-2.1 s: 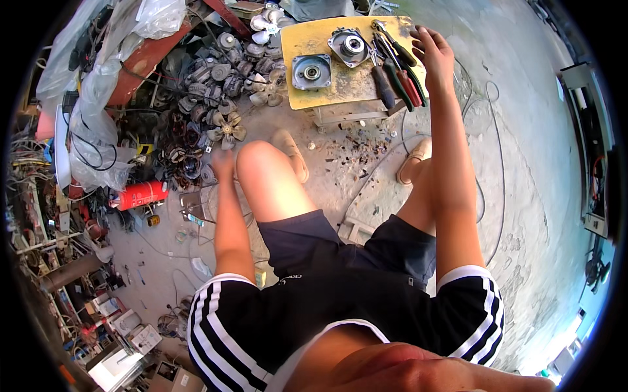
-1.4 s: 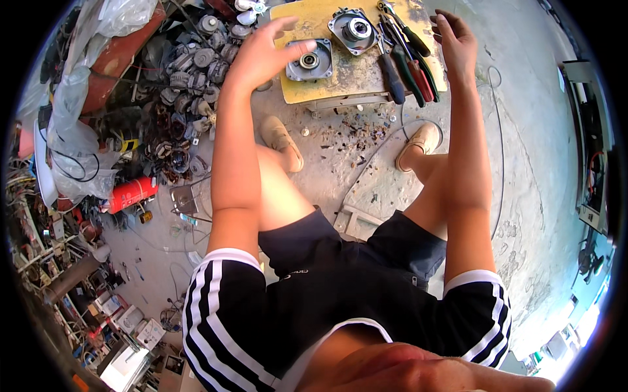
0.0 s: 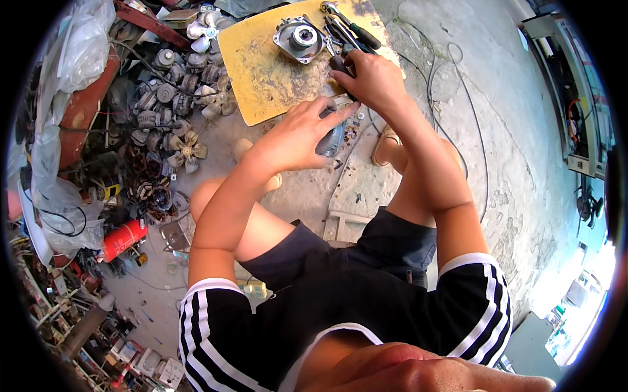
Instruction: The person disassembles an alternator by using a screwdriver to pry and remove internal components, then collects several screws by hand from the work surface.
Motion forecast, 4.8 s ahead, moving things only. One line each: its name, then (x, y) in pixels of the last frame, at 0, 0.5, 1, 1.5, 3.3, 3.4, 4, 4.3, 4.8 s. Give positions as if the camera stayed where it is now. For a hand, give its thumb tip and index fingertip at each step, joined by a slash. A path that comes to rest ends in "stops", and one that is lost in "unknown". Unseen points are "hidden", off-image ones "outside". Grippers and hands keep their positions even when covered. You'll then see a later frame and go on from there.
square gray metal end cover: (331, 132) (278, 73) (210, 52) (206, 54) (207, 50) (208, 50) (212, 51) (219, 47) (219, 48)
black-handled screwdriver: (339, 65) (351, 54) (302, 46) (282, 65) (289, 65) (290, 65) (293, 65) (285, 75) (276, 89)
left hand: (322, 156)/(356, 106) (279, 70)/(284, 49) (175, 43)/(221, 23) (170, 39)/(214, 19) (175, 35)/(215, 14) (175, 35)/(215, 13) (193, 31)/(223, 14) (200, 30)/(222, 16) (196, 35)/(213, 21)
right hand: (335, 74)/(352, 66) (351, 56)/(367, 54) (326, 57)/(325, 41) (315, 77)/(309, 60) (316, 78)/(308, 58) (315, 78)/(308, 58) (317, 76)/(306, 62) (303, 90)/(296, 69) (290, 91)/(278, 84)

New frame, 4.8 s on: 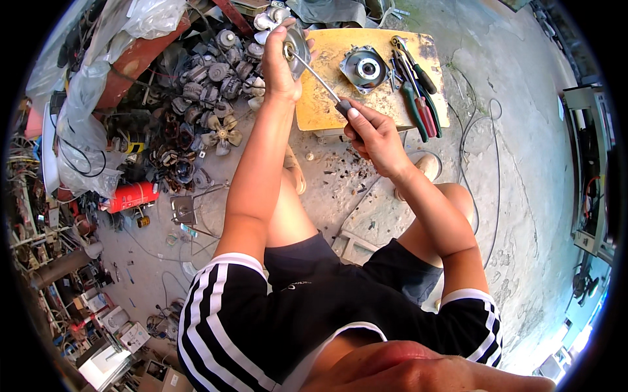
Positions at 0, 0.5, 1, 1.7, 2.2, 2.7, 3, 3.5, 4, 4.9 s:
square gray metal end cover: (296, 50) (292, 55) (281, 49) (295, 51) (299, 52) (295, 52) (305, 53) (308, 55) (312, 61) (293, 57)
black-handled screwdriver: (343, 107) (344, 109) (344, 107) (340, 111) (340, 111) (353, 104) (352, 110) (351, 111) (350, 122) (349, 112)
left hand: (277, 30)/(294, 22) (276, 36)/(294, 26) (243, 31)/(286, 15) (274, 30)/(300, 23) (280, 33)/(299, 25) (275, 29)/(301, 24) (285, 30)/(310, 24) (292, 31)/(315, 27) (299, 39)/(319, 36) (272, 35)/(302, 28)
right hand: (350, 111)/(338, 100) (355, 110)/(338, 104) (359, 104)/(331, 92) (340, 118)/(333, 96) (339, 119)/(334, 97) (350, 115)/(346, 89) (351, 114)/(341, 100) (345, 113)/(355, 119) (350, 111)/(347, 136) (358, 104)/(329, 107)

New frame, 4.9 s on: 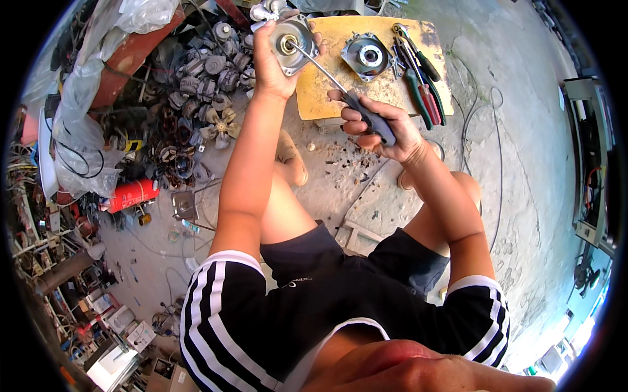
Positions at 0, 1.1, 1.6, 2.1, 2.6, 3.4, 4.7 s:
square gray metal end cover: (292, 45) (305, 39) (295, 40) (299, 41) (303, 43) (307, 47) (292, 45)
black-handled screwdriver: (352, 100) (347, 99) (372, 86) (372, 88) (371, 86) (352, 109) (421, 101)
left hand: (270, 23)/(301, 16) (286, 18)/(308, 13) (264, 15)/(308, 12) (268, 14)/(313, 10) (283, 18)/(312, 15) (290, 25)/(318, 18) (271, 18)/(301, 19)
right hand: (361, 91)/(331, 95) (340, 102)/(345, 119) (372, 92)/(370, 87) (371, 93)/(369, 88) (369, 95)/(371, 78) (356, 99)/(350, 123) (426, 108)/(425, 91)

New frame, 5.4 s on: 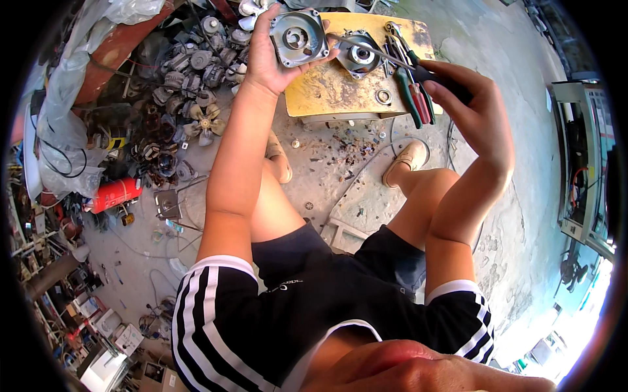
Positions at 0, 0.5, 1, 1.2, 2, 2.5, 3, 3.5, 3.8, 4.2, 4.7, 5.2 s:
square gray metal end cover: (298, 38) (299, 37) (297, 41) (294, 42) (291, 35) (289, 34) (286, 33) (287, 36) (288, 38) (291, 45) (284, 36) (277, 33)
black-handled screwdriver: (419, 74) (388, 57) (402, 68) (393, 59) (382, 60) (372, 62) (367, 66) (380, 70) (381, 68) (385, 71) (375, 67) (376, 60)
left hand: (267, 9)/(308, 10) (262, 6)/(307, 5) (271, 7)/(314, 11) (270, 9)/(309, 11) (265, 9)/(294, 8) (265, 8)/(291, 2) (261, 9)/(288, 6) (253, 14)/(289, 4) (257, 15)/(294, 9) (261, 14)/(308, 15) (244, 7)/(292, 0) (241, 6)/outside
right hand: (427, 85)/(424, 66) (395, 68)/(391, 49) (410, 75)/(403, 53) (408, 71)/(401, 48) (396, 73)/(388, 50) (383, 72)/(377, 55) (379, 76)/(372, 56) (392, 83)/(383, 58) (394, 81)/(383, 57) (396, 81)/(385, 59) (382, 77)/(372, 59) (384, 69)/(374, 52)

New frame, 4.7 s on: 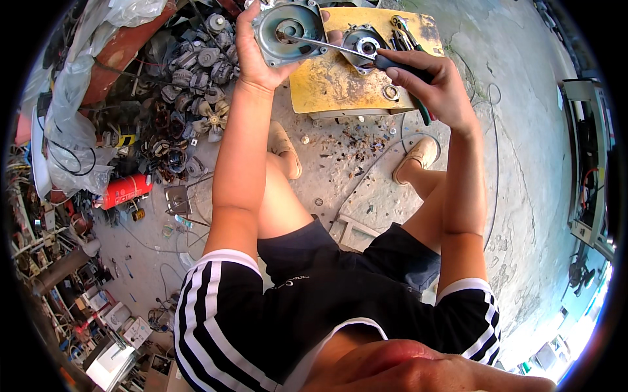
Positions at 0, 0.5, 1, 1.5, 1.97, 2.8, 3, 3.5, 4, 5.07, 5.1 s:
black-handled screwdriver: (383, 63) (385, 55) (390, 60) (389, 64) (371, 64) (377, 58) (385, 53) (373, 50) (365, 53) (383, 57) (383, 57)
left hand: (247, 3)/outside (244, 2)/outside (263, 6)/(302, 6) (261, 7)/(306, 4) (237, 2)/outside (265, 6)/outside (270, 7)/outside (258, 2)/outside (251, 3)/outside (263, 11)/outside (265, 12)/outside
right hand: (390, 73)/(380, 54) (393, 64)/(383, 47) (398, 69)/(389, 49) (397, 75)/(387, 54) (383, 69)/(370, 57) (387, 64)/(381, 44) (392, 66)/(387, 44) (383, 62)/(375, 44) (373, 66)/(364, 47) (394, 69)/(385, 47) (394, 69)/(384, 48)

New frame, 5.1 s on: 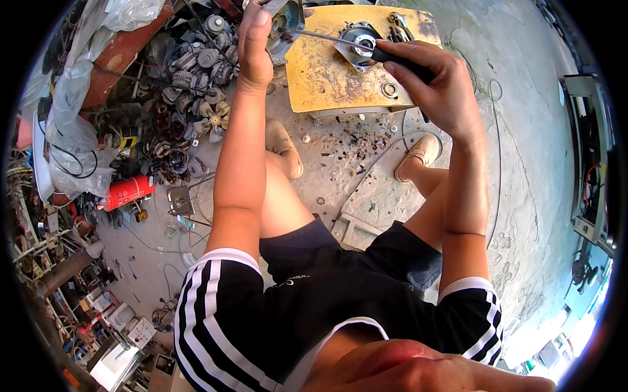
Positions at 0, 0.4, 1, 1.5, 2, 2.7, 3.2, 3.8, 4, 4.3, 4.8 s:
square gray metal end cover: (285, 29) (298, 30) (373, 108) (330, 55) (327, 43) (312, 37) stops
black-handled screwdriver: (381, 54) (387, 54) (439, 108) (440, 119) (460, 56) (368, 31) (409, 38) (418, 36) (420, 37) (435, 41) (440, 52)
finned metal housing with bearing: (359, 44) (359, 44) (359, 44) (359, 44) (359, 44) (354, 41) (363, 43) (366, 37) (368, 37) (361, 30) (359, 96)
left hand: (260, 12)/outside (282, 18)/outside (354, 110)/(360, 64) (298, 29)/(310, 27) (302, 18)/(291, 11) (334, 39)/(331, 28) (351, 36)/(347, 27) (380, 58)/(356, 14) (377, 60)/(359, 10) (369, 52)/outside (352, 114)/(371, 61)
right hand: (392, 67)/(382, 45) (397, 65)/(389, 43) (448, 114)/(436, 95) (452, 123)/(448, 106) (473, 60)/(469, 47) (351, 51)/(376, 45) (370, 44)/(391, 51) (386, 35)/(392, 42) (392, 36)/(397, 44) (409, 37)/(413, 46) (427, 44)/(422, 57)

